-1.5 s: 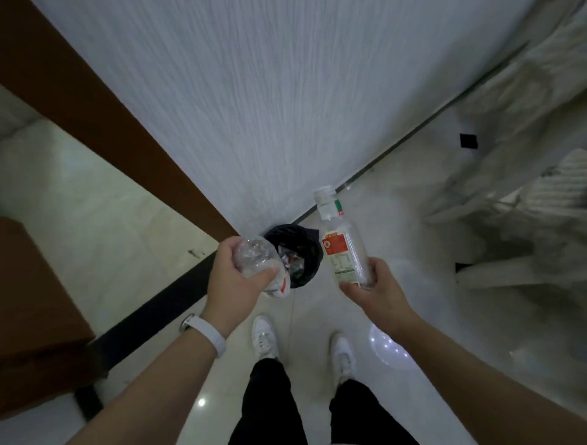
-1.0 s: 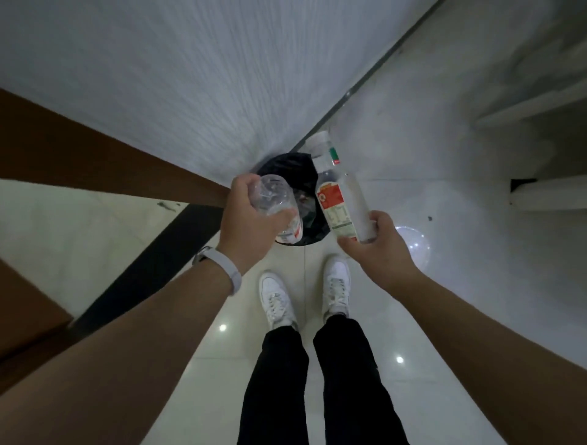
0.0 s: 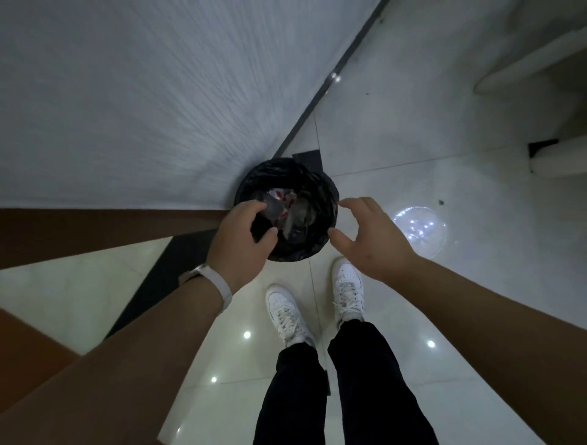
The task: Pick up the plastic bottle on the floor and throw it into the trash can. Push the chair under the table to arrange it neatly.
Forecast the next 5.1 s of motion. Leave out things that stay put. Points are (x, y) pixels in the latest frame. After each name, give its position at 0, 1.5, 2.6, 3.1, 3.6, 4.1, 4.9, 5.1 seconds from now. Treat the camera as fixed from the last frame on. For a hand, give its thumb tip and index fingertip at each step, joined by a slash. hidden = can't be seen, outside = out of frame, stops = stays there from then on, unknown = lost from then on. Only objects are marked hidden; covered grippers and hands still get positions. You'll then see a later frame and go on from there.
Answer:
dining chair with cream quilted cover: (550, 78) (550, 78) (550, 78) outside outside outside outside outside

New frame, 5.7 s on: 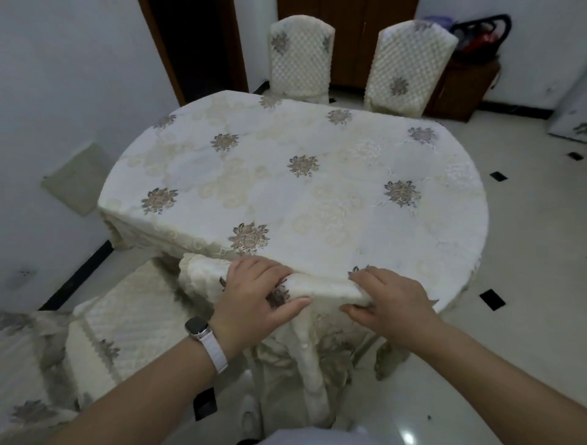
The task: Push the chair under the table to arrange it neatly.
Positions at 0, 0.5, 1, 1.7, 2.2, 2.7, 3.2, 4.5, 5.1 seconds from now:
dining chair with cream quilted cover: (307, 317) (290, 311) (289, 316) (272, 316) (295, 329) (298, 330) (283, 320) (310, 320) (309, 313)
left hand: (308, 298)/(289, 274) (262, 286)/(256, 259) (247, 287)/(246, 261) (225, 282)/(228, 257) (256, 311)/(253, 288) (251, 309)/(253, 291) (228, 288)/(235, 271) (267, 300)/(274, 281) (258, 282)/(267, 271)
right hand: (345, 305)/(352, 283) (342, 295)/(355, 272) (332, 306)/(346, 288) (301, 316)/(316, 300) (340, 335)/(350, 309) (337, 340)/(345, 317) (305, 327)/(319, 312) (344, 323)/(355, 311) (333, 311)/(346, 301)

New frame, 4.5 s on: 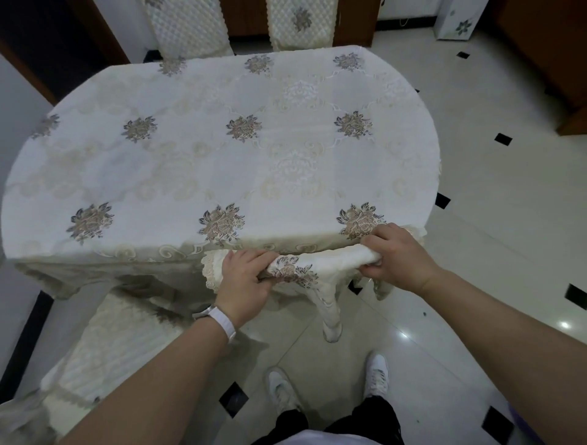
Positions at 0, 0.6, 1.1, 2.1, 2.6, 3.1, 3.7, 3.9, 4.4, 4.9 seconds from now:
dining chair with cream quilted cover: (316, 278) (312, 272) (311, 274) (297, 272) (285, 276) (285, 276) hidden hidden hidden hidden
dining chair with cream quilted cover: (92, 362) (92, 362) (92, 362) (92, 362) (92, 362) (92, 362) (92, 362) (92, 362) outside outside
left hand: (279, 276)/(279, 254) (262, 262)/(264, 247) (260, 268)/(257, 248) (281, 285)/(262, 264) (206, 321)/(188, 300) (78, 420)/(57, 399) outside outside outside outside
right hand: (363, 264)/(366, 249) (348, 258)/(354, 244) (340, 265)/(338, 245) (337, 267)/(319, 245) (265, 293)/(252, 269) (130, 368)/(116, 342) outside outside outside outside

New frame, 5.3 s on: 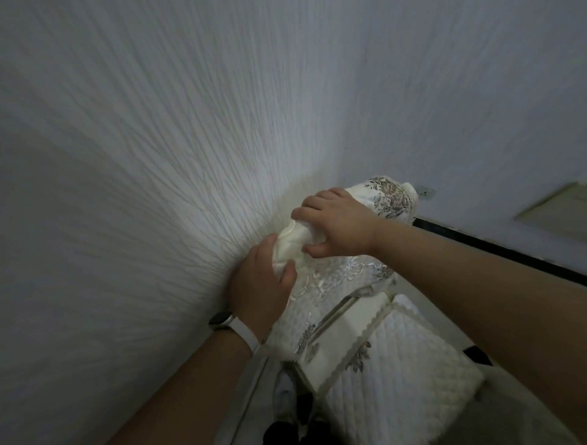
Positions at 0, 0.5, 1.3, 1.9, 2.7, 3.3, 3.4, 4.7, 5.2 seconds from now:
dining chair with cream quilted cover: (330, 271) (348, 281) (375, 365) outside outside outside outside outside outside
left hand: (292, 260)/(279, 238) (309, 269)/(300, 249) (358, 347)/(335, 346) outside outside outside outside outside outside
right hand: (305, 252)/(297, 220) (324, 260)/(317, 227) (368, 341)/(355, 286) outside/(372, 374) outside outside outside outside outside

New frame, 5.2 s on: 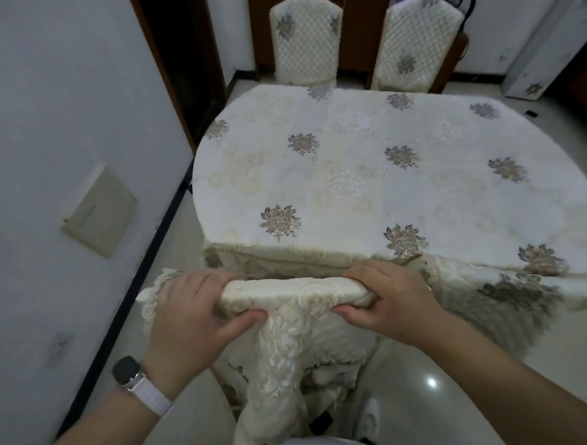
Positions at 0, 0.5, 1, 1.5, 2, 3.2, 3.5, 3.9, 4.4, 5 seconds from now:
dining chair with cream quilted cover: (289, 330) (296, 340) (329, 324) (354, 294) (331, 280) (322, 278) (305, 283) (291, 314) (316, 308) (297, 295)
left hand: (263, 309)/(235, 283) (263, 321)/(235, 299) (302, 312)/(275, 285) (323, 268)/(299, 243) (300, 250)/(281, 228) (291, 240)/(271, 227) (276, 248)/(261, 232) (267, 300)/(252, 280) (287, 301)/(280, 283) (266, 278)/(264, 263)
right hand: (334, 304)/(343, 278) (344, 329)/(353, 296) (381, 321)/(388, 296) (398, 290)/(404, 272) (371, 272)/(381, 257) (361, 274)/(367, 255) (348, 281)/(356, 263) (351, 317)/(352, 294) (374, 305)/(371, 286) (344, 298)/(348, 282)

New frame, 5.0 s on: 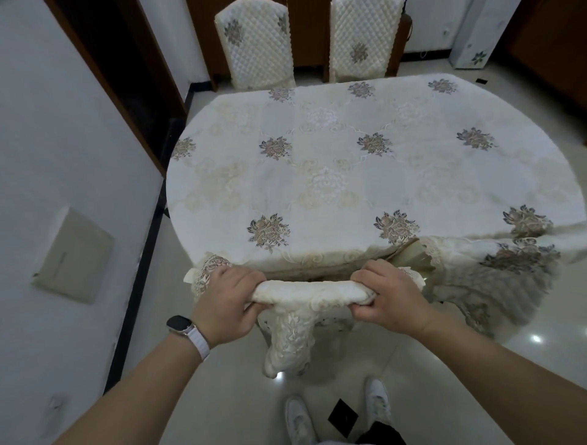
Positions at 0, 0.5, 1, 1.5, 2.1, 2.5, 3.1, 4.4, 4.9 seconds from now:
dining chair with cream quilted cover: (504, 271) (504, 271) (504, 271) (504, 271) (504, 271) (504, 271) (504, 271) (535, 255) (533, 258)
dining chair with cream quilted cover: (305, 310) (303, 300) (315, 292) (317, 286) (312, 288) (312, 289) (321, 287) (332, 280) (331, 281)
left hand: (269, 299)/(263, 284) (264, 293)/(261, 276) (283, 292)/(277, 277) (285, 283)/(278, 270) (278, 285)/(277, 270) (282, 285)/(279, 271) (348, 288)/(342, 269) (397, 268)/(387, 261) (393, 275)/(386, 266)
right hand: (353, 303)/(353, 285) (349, 289)/(348, 278) (362, 280)/(354, 268) (360, 276)/(356, 262) (353, 279)/(354, 268) (358, 277)/(356, 267) (432, 280)/(432, 255) (473, 253)/(470, 241) (473, 256)/(472, 246)

